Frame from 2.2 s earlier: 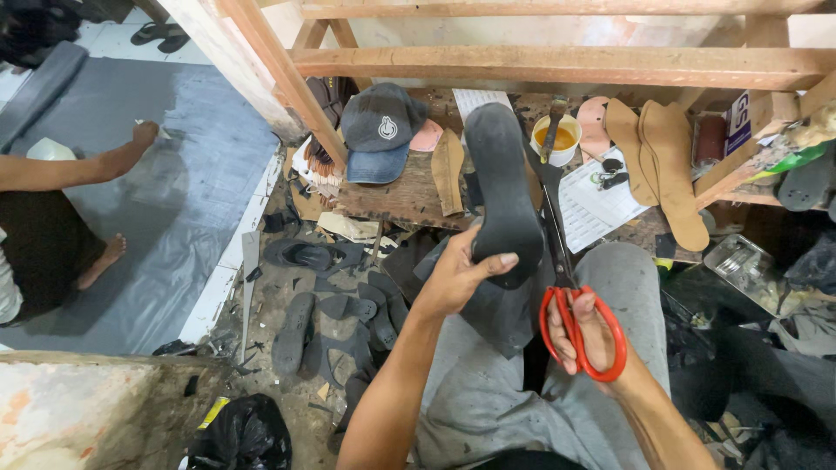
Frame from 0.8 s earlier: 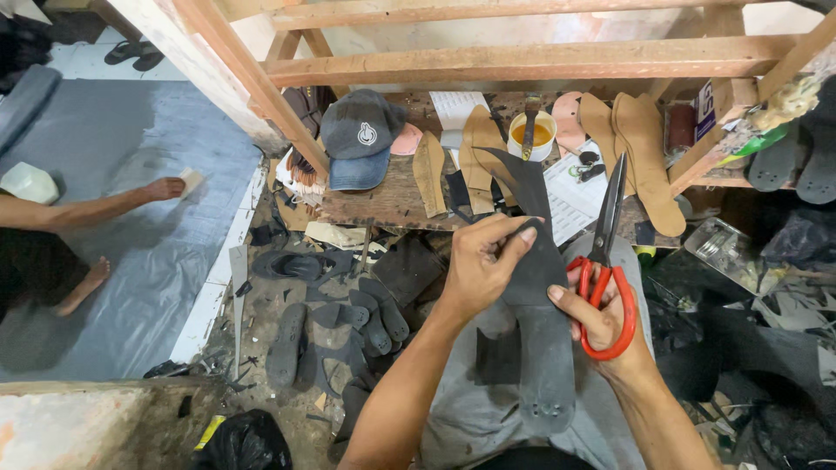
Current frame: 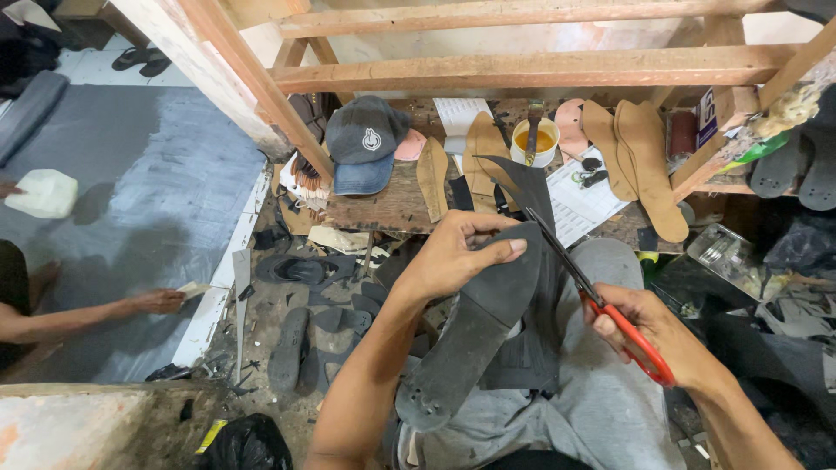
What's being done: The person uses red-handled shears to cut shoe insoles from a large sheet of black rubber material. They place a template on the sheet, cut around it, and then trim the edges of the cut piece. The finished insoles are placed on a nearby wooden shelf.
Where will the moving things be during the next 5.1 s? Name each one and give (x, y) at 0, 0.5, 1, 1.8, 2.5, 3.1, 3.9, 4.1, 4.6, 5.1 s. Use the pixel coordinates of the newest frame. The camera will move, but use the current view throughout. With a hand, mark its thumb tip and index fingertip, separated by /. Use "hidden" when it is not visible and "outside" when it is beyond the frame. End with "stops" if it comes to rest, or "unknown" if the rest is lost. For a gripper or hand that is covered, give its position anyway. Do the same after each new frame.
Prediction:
red-handled shears: (596, 300) (640, 206) (695, 29) (706, 37) stops
black pointed shoe sole: (475, 324) (486, 279) (455, 215) (508, 220) (510, 285) (382, 277) hidden hidden hidden hidden
black rubber sheet with cut-outs: (543, 294) (528, 333) (528, 333) (528, 333) (528, 333) (528, 333) (528, 333) (528, 333) (548, 334) (770, 242)
left hand: (519, 248)/(528, 236) (477, 210)/(483, 198) (425, 155)/(429, 150) (492, 189)/(498, 191) (499, 239)/(499, 247) (368, 267)/(374, 269) (375, 299)/(373, 290) (464, 287)/(466, 273) (496, 337)/(507, 332) (521, 293)/(534, 257)
right hand: (591, 319)/(592, 326) (632, 231)/(632, 232) (650, 25)/(658, 25) (517, 191)/(512, 193) (501, 195)/(494, 194) (480, 217)/(473, 209) (541, 213)/(536, 208) (547, 230)/(548, 212) (543, 259)/(548, 236) (817, 219)/outside

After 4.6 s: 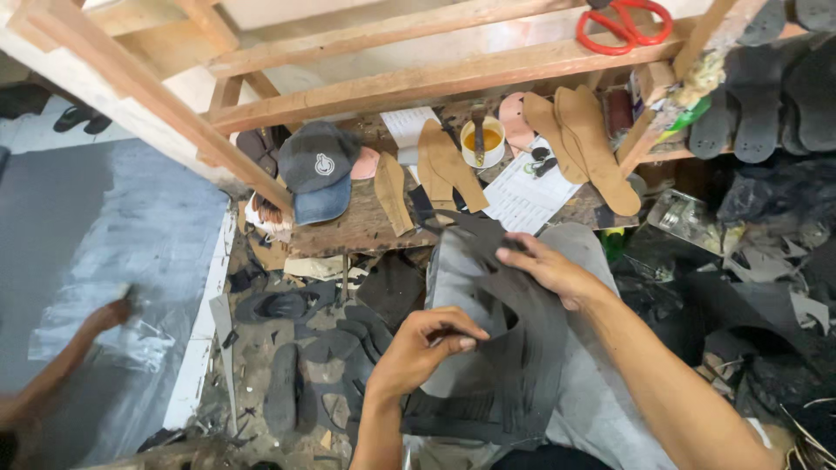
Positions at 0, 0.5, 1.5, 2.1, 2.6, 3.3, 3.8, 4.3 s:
black rubber sheet with cut-outs: (516, 333) (685, 210) (670, 218) (619, 223) (634, 277) (717, 330) (785, 253) (738, 184)
left hand: (470, 344)/(479, 336) (485, 296)/(494, 257) (494, 221)/(488, 196) (493, 230)/(503, 213) (567, 266)/(564, 240) (652, 318)/(651, 310) (669, 281)/(659, 241) (670, 225)/(676, 179)
right hand: (506, 256)/(509, 232) (734, 180)/(813, 160) (693, 261)/(708, 247) (678, 261)/(694, 233) (626, 334)/(632, 281) (703, 334)/(726, 296) (729, 270)/(712, 276) (701, 232)/(760, 188)

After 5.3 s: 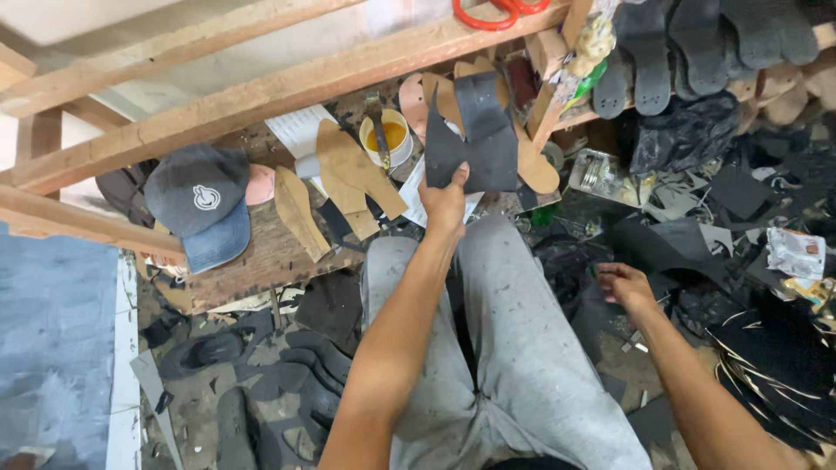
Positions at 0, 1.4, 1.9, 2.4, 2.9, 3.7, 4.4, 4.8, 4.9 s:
black rubber sheet with cut-outs: (473, 137) (510, 130) (509, 137) stops
long black rubber strip: (660, 255) (655, 262) (710, 250) (700, 226) (721, 237) (597, 244) (627, 231) (625, 227) (630, 223)
curved black rubber offcut: hidden hidden hidden hidden outside (710, 306) (768, 289) stops
left hand: (467, 159)/(452, 146) (483, 177)/(437, 148) (608, 250)/(627, 215) (620, 271)/(635, 229) (636, 250)/(643, 233) (587, 205)/(584, 218) (618, 215)/(613, 231) (605, 214)/(613, 217) (615, 211)/(619, 230)
right hand: (596, 265)/(589, 255) (651, 261)/(668, 255) (691, 268)/(704, 247) (660, 220)/(673, 232) (688, 213)/(691, 238) (749, 309)/(783, 343) (593, 302)/(606, 266) (608, 285)/(616, 271) (646, 295)/(662, 256)

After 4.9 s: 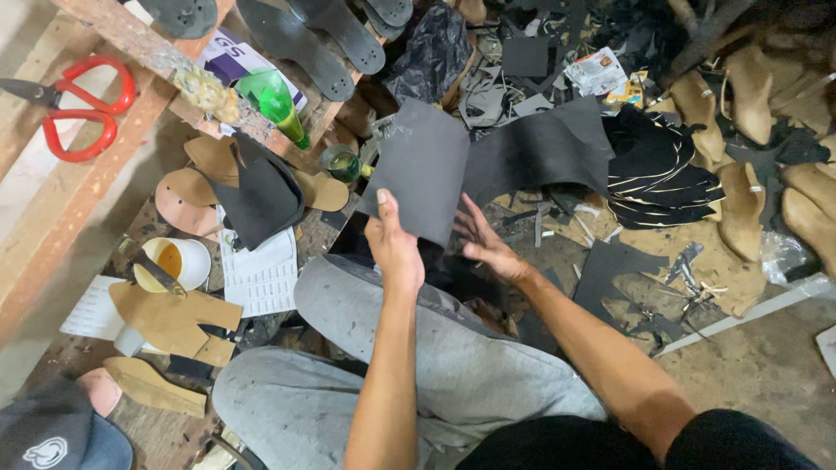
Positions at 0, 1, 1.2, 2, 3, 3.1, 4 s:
long black rubber strip: (425, 176) (581, 119) (602, 144) (499, 197) (464, 129) (483, 150) (490, 113)
curved black rubber offcut: (546, 150) (546, 150) (546, 150) (546, 150) (501, 222) (499, 255) hidden
left hand: (382, 194)/(406, 200) (462, 245)/(440, 182) (455, 231)/(435, 179) (443, 238)/(430, 189) (408, 186)/(406, 112) (428, 194)/(425, 130) (424, 190)/(460, 174)
right hand: (458, 243)/(457, 193) (492, 191)/(504, 174) (467, 236)/(472, 201) (481, 226)/(473, 205) (523, 313)/(496, 281) (512, 294)/(476, 257) (582, 139)/(548, 112)

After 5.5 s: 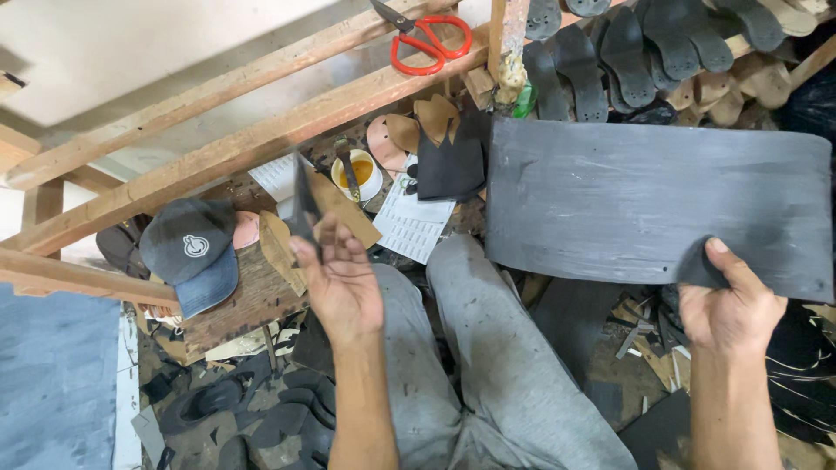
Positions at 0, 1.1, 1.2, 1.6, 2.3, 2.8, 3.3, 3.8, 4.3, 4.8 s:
long black rubber strip: (647, 202) (517, 274) (517, 277) (585, 191) (490, 247) (537, 250) (463, 286) (450, 286) (461, 284) (463, 275)
dark grey pointed shoe sole: (551, 89) (551, 89) (551, 89) (551, 89) (551, 89) (551, 89) (551, 89) (551, 89) (547, 82) (599, 174)
left hand: (308, 241)/(334, 225) (306, 362)/(294, 332) (316, 364)/(296, 329) (335, 234)/(366, 198) (281, 271)/(284, 250) (345, 325)/(363, 308) (358, 350)/(357, 325) (363, 358)/(357, 322) (362, 348)/(357, 320) (365, 327)/(360, 312)
right hand: (712, 250)/(748, 210) (674, 218)/(667, 184) (690, 207)/(672, 173) (597, 136)/(584, 115) (627, 218)/(600, 180) (567, 180)/(570, 154) outside (563, 93)/(566, 88) (528, 107)/(560, 72) (594, 213)/(588, 195)

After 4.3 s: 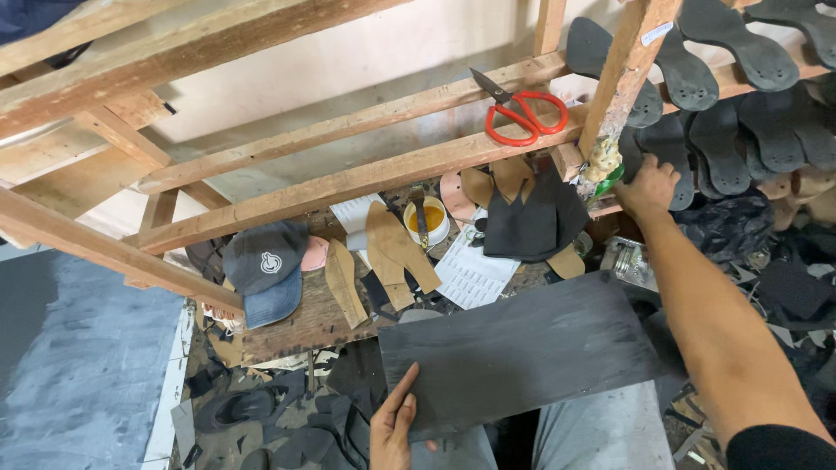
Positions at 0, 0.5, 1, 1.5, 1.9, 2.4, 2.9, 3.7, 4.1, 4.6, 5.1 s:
red-handled shears: (519, 111) (519, 111) (519, 111) (519, 111) (519, 111) (519, 111) (519, 111) (519, 111) (519, 111) (497, 113) (511, 166)
long black rubber strip: (520, 350) (523, 340) (519, 330) (516, 324) (523, 328) (519, 330) (522, 329) (524, 336) (534, 333) (519, 337) (522, 334)
dark grey pointed shoe sole: (632, 159) (683, 272) (456, 400) (458, 402) (462, 407) (461, 411) (461, 408) (462, 412) (470, 407) (449, 425) (458, 426)
left hand: (412, 396)/(409, 365) (416, 375)/(412, 357) (409, 347)/(425, 336) (424, 335)/(445, 330) (422, 340)/(444, 336) (423, 344)/(444, 342) (422, 341)/(441, 341) (456, 368)/(458, 356) (470, 371)/(477, 365) (448, 381)/(453, 376) (450, 373)/(452, 363)
right hand: (610, 181)/(648, 152) (680, 308)/(674, 287) (465, 451)/(454, 431) (460, 447)/(452, 426) (462, 452)/(455, 432) (462, 456)/(453, 435) (463, 454)/(454, 433) (488, 389)/(486, 392) (492, 388)/(486, 397) (491, 117)/(513, 108) (494, 198)/(512, 185)

